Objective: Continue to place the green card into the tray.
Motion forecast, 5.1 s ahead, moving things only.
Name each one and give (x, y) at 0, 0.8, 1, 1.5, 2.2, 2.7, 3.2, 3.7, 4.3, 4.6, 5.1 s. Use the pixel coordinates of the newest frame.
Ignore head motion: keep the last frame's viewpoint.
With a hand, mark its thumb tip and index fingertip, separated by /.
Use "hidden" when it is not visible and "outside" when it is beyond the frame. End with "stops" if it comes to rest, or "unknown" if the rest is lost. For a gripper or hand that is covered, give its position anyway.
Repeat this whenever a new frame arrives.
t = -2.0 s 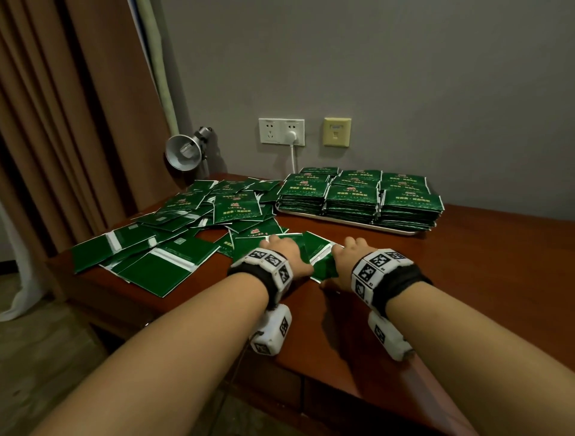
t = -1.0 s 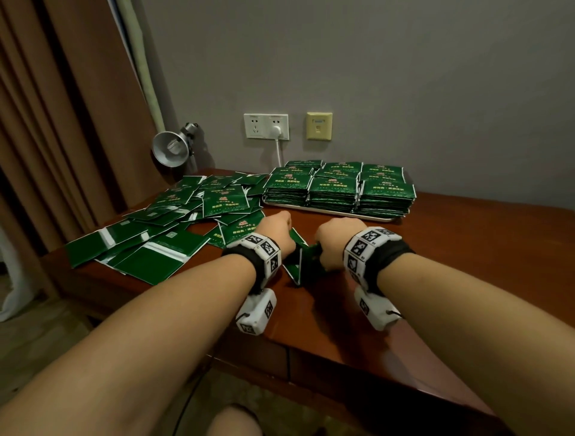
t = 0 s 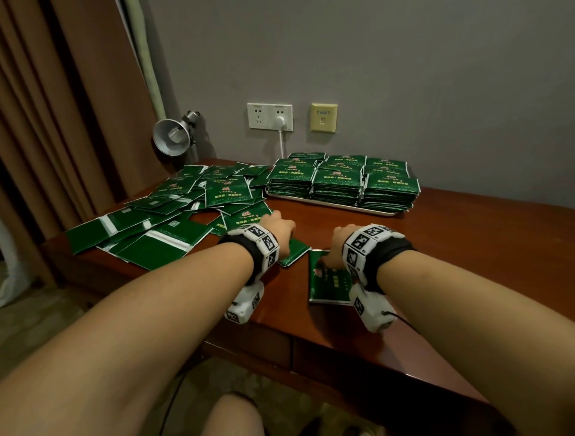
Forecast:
green card packet: (330, 279) (337, 280) (337, 290) (341, 304) (339, 266) (344, 248) (374, 186) (383, 153) (389, 162) stops
green card packet: (293, 251) (302, 256) (299, 260) (303, 256) (307, 240) (309, 233) (339, 178) (354, 145) (350, 157) stops
left hand: (279, 247)/(288, 239) (307, 279)/(298, 236) (301, 281)/(288, 246) (302, 277)/(294, 244) (309, 269)/(304, 226) (310, 262)/(304, 219) (339, 200)/(338, 167) (351, 160)/(352, 137) (356, 163)/(363, 141) (353, 160)/(357, 136) (273, 216)/(269, 198)
right hand: (325, 252)/(343, 247) (349, 265)/(356, 250) (319, 273)/(343, 246) (312, 288)/(337, 272) (359, 256)/(352, 241) (345, 281)/(356, 237) (382, 203)/(384, 182) (386, 162)/(390, 149) (378, 161)/(379, 149) (370, 154)/(371, 143) (305, 234)/(304, 221)

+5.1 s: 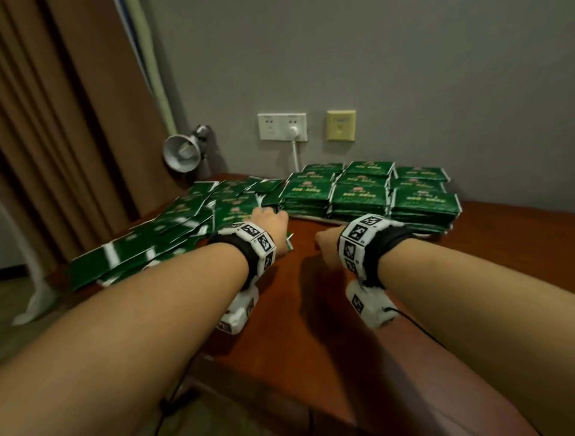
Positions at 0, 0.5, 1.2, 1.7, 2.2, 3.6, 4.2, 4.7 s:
green card packet: hidden (255, 244) (272, 242) (334, 298) (338, 291) (340, 268) (345, 238) (370, 171)
green card packet: hidden (260, 263) (286, 248) (356, 258) (387, 241) (386, 256) (387, 232) (422, 177)
left hand: (285, 245)/(281, 223) (240, 273)/(240, 255) (265, 271)/(262, 246) (316, 296)/(326, 261) (330, 312)/(328, 252) (340, 259)/(328, 247) (341, 267)/(337, 219) (362, 189)/(359, 160)
right hand: (323, 266)/(322, 248) (276, 274)/(273, 253) (278, 280)/(283, 272) (391, 266)/(384, 259) (410, 239)/(398, 232) (383, 278)/(404, 258) (388, 257)/(401, 224) (435, 196)/(437, 176)

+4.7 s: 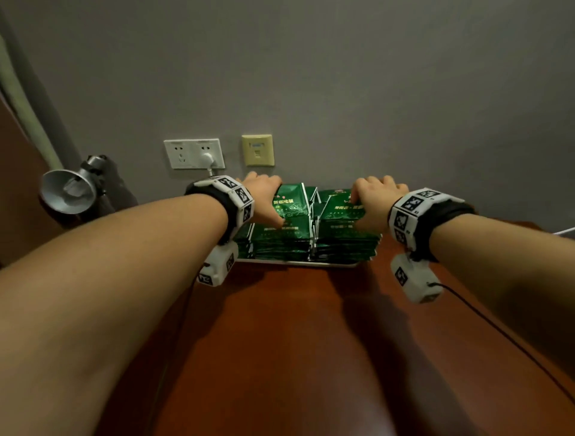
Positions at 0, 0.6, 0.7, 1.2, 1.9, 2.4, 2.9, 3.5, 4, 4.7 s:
green card packet: (135, 266) (135, 266) (135, 266) (135, 266) (135, 266) (127, 267) (156, 318) (254, 293) (303, 333) (291, 334)
green card packet: hidden hidden hidden hidden (151, 295) (151, 295) (176, 343) (253, 334) (251, 337) (247, 334)
left hand: (281, 223)/(275, 190) (288, 215)/(296, 190) (283, 209)/(297, 191) (236, 246)/(250, 222) (121, 336)/(115, 302) (121, 334)/(114, 303) (124, 344)/(130, 328) (216, 308)/(203, 319) (235, 361)/(228, 345) (244, 370)/(232, 312)
right hand: (355, 223)/(354, 202) (337, 213)/(335, 195) (337, 210)/(334, 194) (277, 242)/(270, 227) (165, 310)/(158, 270) (163, 292)/(157, 279) (198, 319)/(194, 328) (287, 282)/(291, 284) (321, 304)/(314, 299) (293, 364)/(302, 317)

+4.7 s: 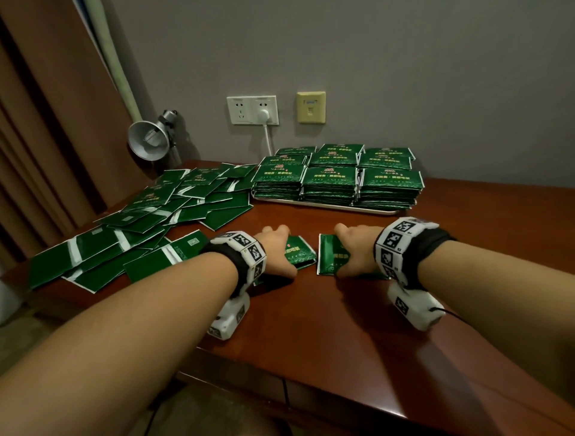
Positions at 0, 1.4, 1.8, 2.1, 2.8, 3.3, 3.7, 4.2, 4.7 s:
green card packet: (334, 254) (376, 176) (383, 174) (388, 172) stops
green card packet: (297, 253) (345, 173) (331, 173) stops
green card packet: (169, 255) (169, 255) (169, 255) (169, 255) (120, 283) (143, 291) (124, 299) (100, 294) (65, 301)
green card packet: (74, 253) (74, 253) (74, 253) (74, 253) (74, 253) (74, 253) (74, 253) (80, 249) (98, 269)
left hand: (295, 276)/(285, 237) (340, 194)/(344, 158) (305, 209)/(305, 164) (209, 247)/(206, 199) (170, 311)/(162, 278) (178, 350)/(190, 293) (156, 318)/(169, 295) (51, 312)/(70, 260) (45, 279)/(59, 278)
right hand: (334, 277)/(344, 244) (371, 194)/(378, 160) (337, 202)/(337, 161) (251, 248)/(247, 201) (184, 299)/(195, 265) (182, 337)/(209, 287) (180, 331)/(198, 293) (155, 320)/(163, 296) (168, 284)/(158, 277)

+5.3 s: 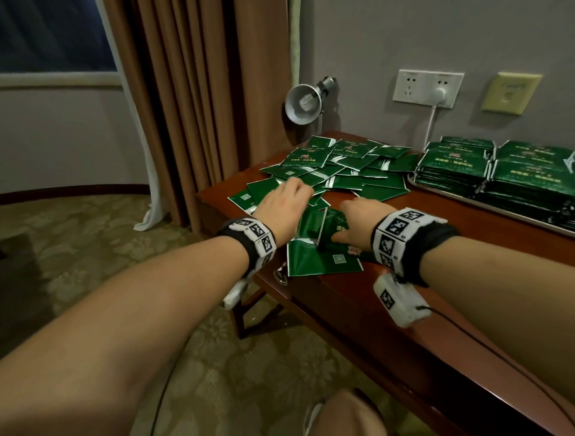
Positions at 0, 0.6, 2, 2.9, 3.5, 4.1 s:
green card packet: (336, 230) (389, 267) (490, 308) (513, 224) (506, 116) (470, 126)
green card packet: (322, 257) (322, 257) (419, 269) (437, 241) (468, 139) (478, 146)
left hand: (291, 217)/(307, 197) (328, 223)/(326, 215) (439, 293)/(422, 249) (445, 274)/(442, 225) (463, 157)/(474, 127) (473, 162)/(478, 140)
right hand: (330, 235)/(345, 219) (368, 245)/(399, 249) (477, 328)/(503, 281) (502, 249)/(529, 215) (495, 136)/(522, 121) (480, 138)/(486, 134)

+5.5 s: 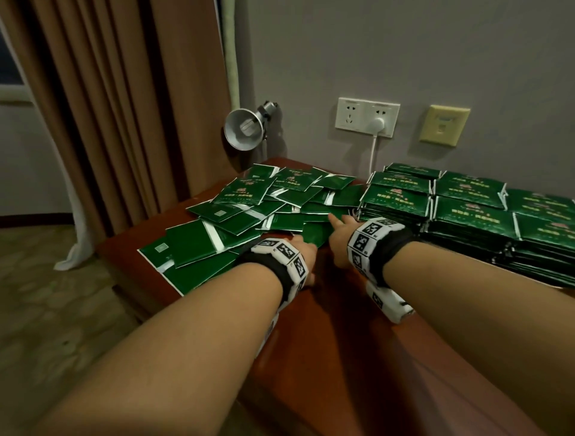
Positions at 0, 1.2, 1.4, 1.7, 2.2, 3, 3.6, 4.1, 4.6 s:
green card packet: (317, 234) (508, 379) (544, 400) outside (500, 424) (497, 399) (492, 374) (507, 344) (514, 229)
green card packet: hidden (447, 392) (459, 400) (446, 340) (427, 338) (408, 362) (421, 359) (447, 362) (428, 221)
left hand: (314, 282)/(305, 258) (469, 402)/(468, 345) (468, 394)/(464, 365) (422, 318)/(423, 316) (406, 362)/(421, 325) (413, 334)/(410, 339) (449, 374)/(410, 323) (448, 406)/(441, 337) (422, 248)/(448, 198)
right hand: (336, 258)/(334, 242) (550, 411)/(517, 413) outside outside/(556, 405) (477, 412)/(498, 367) (484, 424)/(506, 362) (489, 423)/(504, 351) (501, 384)/(501, 308) (505, 259)/(529, 217)

